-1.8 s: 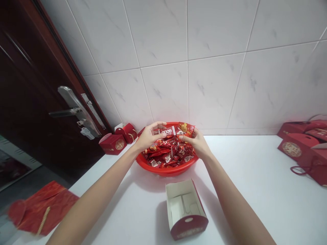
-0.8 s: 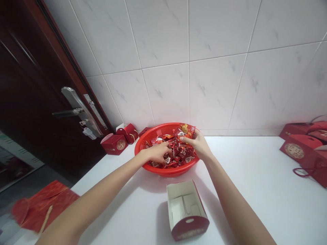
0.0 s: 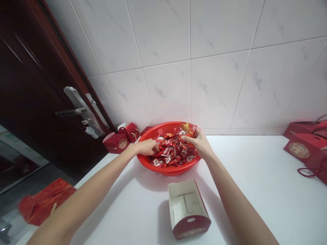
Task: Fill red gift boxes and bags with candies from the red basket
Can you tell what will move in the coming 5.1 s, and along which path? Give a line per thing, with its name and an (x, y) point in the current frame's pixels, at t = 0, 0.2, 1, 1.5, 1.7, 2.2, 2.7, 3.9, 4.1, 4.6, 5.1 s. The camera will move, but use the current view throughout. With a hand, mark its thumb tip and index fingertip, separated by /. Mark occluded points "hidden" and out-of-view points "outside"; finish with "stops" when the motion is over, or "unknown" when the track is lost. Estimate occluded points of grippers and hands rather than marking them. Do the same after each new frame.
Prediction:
red gift box with gold emblem: (189, 209) (189, 209) (189, 209) (189, 209) (189, 209) (189, 209) (187, 223) (195, 239) (197, 240) (196, 236) (192, 234)
bunch of red and yellow candy packets: (187, 131) (187, 130) (186, 131) (182, 132) (179, 134) (190, 148) (171, 189) (190, 244) outside outside outside
right hand: (180, 137)/(184, 129) (180, 137)/(184, 129) (180, 136)/(183, 129) (179, 138)/(180, 129) (176, 139)/(176, 131) (190, 149)/(190, 139) (173, 196)/(174, 167) outside/(200, 242) (212, 241)/outside (208, 241)/(190, 235) (198, 227)/(188, 234)

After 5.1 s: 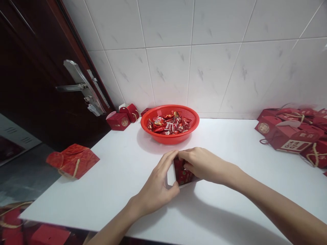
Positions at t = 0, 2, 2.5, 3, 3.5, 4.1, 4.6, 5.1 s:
left hand: (174, 181)/(181, 151) (179, 180)/(184, 150) (172, 174)/(176, 151) (188, 166)/(182, 144) (180, 168)/(183, 153) (179, 181)/(179, 156) (181, 173)/(177, 155) (182, 175)/(180, 161)

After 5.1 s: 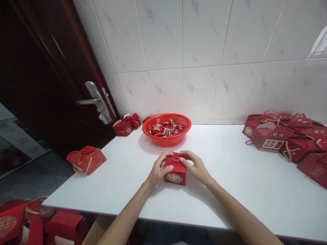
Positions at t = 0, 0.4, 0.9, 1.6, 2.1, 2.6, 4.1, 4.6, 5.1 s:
red gift box with gold emblem: (175, 170) (177, 173) (179, 174) (191, 170) (280, 156) (285, 152) hidden hidden hidden
left hand: (173, 165)/(173, 156) (174, 167)/(174, 157) (175, 167)/(175, 158) (175, 158)/(178, 151) (157, 155)/(158, 153) (154, 159)/(154, 157) unknown
right hand: (181, 158)/(179, 156) (181, 159)/(180, 157) (180, 158)/(179, 155) (189, 173)/(184, 152) (275, 149)/(270, 141) (278, 144)/(270, 137) (171, 224)/(155, 217) (169, 229)/(155, 218) (164, 199)/(158, 188)

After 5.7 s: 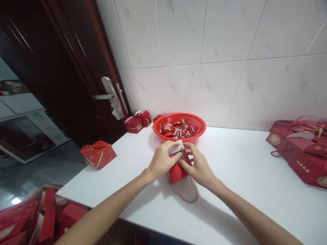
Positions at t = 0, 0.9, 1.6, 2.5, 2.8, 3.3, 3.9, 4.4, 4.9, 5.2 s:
left hand: (179, 152)/(181, 145) (166, 167)/(174, 147) (171, 161)/(176, 144) (168, 125)/(172, 124) (173, 130)/(171, 129) (179, 121)/(176, 123) (179, 125)/(177, 127) (175, 128)/(176, 128) (181, 126)/(180, 125) (182, 122)/(174, 122)
right hand: (181, 159)/(181, 146) (193, 170)/(193, 172) (190, 174)/(185, 153) (185, 135)/(185, 141) (185, 135)/(186, 141) (185, 135)/(186, 141) (186, 135)/(187, 142) (185, 135)/(187, 141) (185, 135)/(187, 142) (186, 134)/(184, 137)

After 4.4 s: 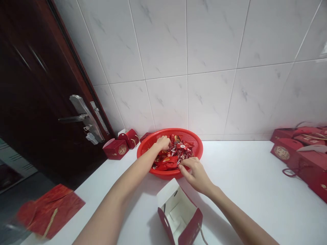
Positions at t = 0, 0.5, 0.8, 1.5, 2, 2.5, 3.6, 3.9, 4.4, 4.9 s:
bunch of red and white candy packets: hidden hidden (174, 140) (181, 142) (179, 141) (179, 142) (180, 144) (182, 142) (189, 138) (191, 138)
left hand: (168, 149)/(169, 148) (174, 145)/(174, 143) (175, 142)/(166, 143) (176, 145)/(179, 137) (178, 140)/(175, 139) (177, 142)/(175, 141) (179, 144)/(182, 139) (177, 144)/(179, 136) (180, 144)/(180, 142) (174, 141)/(173, 143)
right hand: (180, 165)/(183, 173) (180, 165)/(183, 174) (181, 164)/(179, 169) (179, 144)/(184, 141) (183, 140)/(185, 140) (182, 138)/(187, 141) (177, 144)/(178, 140) (182, 140)/(185, 143) (190, 135)/(193, 137) (190, 136)/(192, 137)

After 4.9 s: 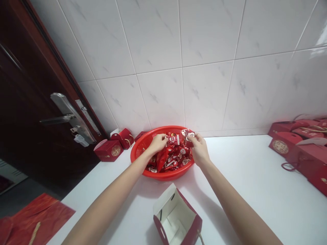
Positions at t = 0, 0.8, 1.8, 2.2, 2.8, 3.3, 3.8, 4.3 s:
bunch of red and white candy packets: (188, 137) (183, 139) (182, 137) (181, 137) (181, 137) (181, 137) (181, 137) (183, 141)
left hand: (169, 140)/(169, 142) (177, 137)/(178, 139) (153, 144)/(158, 133) (166, 155)/(169, 156) unknown

